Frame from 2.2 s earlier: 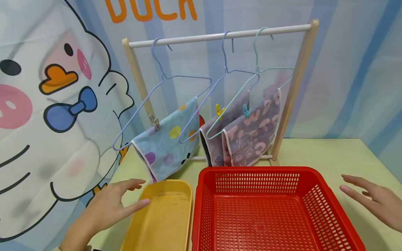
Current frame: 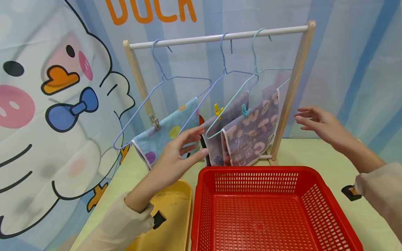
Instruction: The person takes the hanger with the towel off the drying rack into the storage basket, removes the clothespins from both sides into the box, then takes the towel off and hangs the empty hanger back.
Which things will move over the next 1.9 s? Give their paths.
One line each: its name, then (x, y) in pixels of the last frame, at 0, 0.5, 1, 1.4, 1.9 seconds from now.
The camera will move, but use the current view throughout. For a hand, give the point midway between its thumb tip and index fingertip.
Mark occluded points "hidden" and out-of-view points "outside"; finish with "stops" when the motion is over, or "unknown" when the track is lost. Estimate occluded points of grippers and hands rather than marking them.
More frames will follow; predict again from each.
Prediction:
left hand: (205, 138) (213, 128) (220, 120) (224, 115) (226, 117)
right hand: (289, 116) (284, 104) (281, 99) stops

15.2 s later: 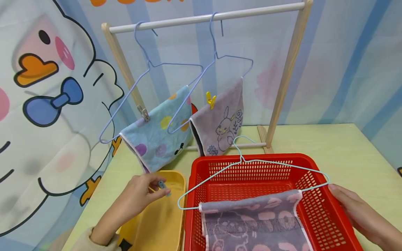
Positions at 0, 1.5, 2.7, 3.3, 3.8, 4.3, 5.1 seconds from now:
teal clothespin: (164, 188) (174, 218) stops
left hand: (171, 182) (169, 197) (183, 186) (194, 183) (203, 176) (212, 170) (216, 171)
right hand: (313, 183) (315, 182) (313, 184) (315, 182) (318, 182) (299, 185) (272, 198)

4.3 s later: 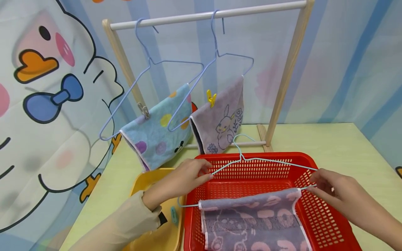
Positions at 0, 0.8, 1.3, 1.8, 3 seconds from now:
purple towel with pink letters: (253, 223) (253, 223) (252, 223) (253, 223) (252, 208)
right hand: (298, 184) (272, 197) (275, 193) (277, 193) (273, 172)

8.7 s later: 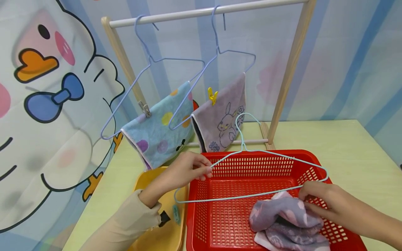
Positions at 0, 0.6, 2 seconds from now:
mint green wire hanger: (244, 149) (244, 144) (228, 116)
left hand: (210, 166) (208, 161) (195, 145)
right hand: (294, 199) (300, 180) (291, 83)

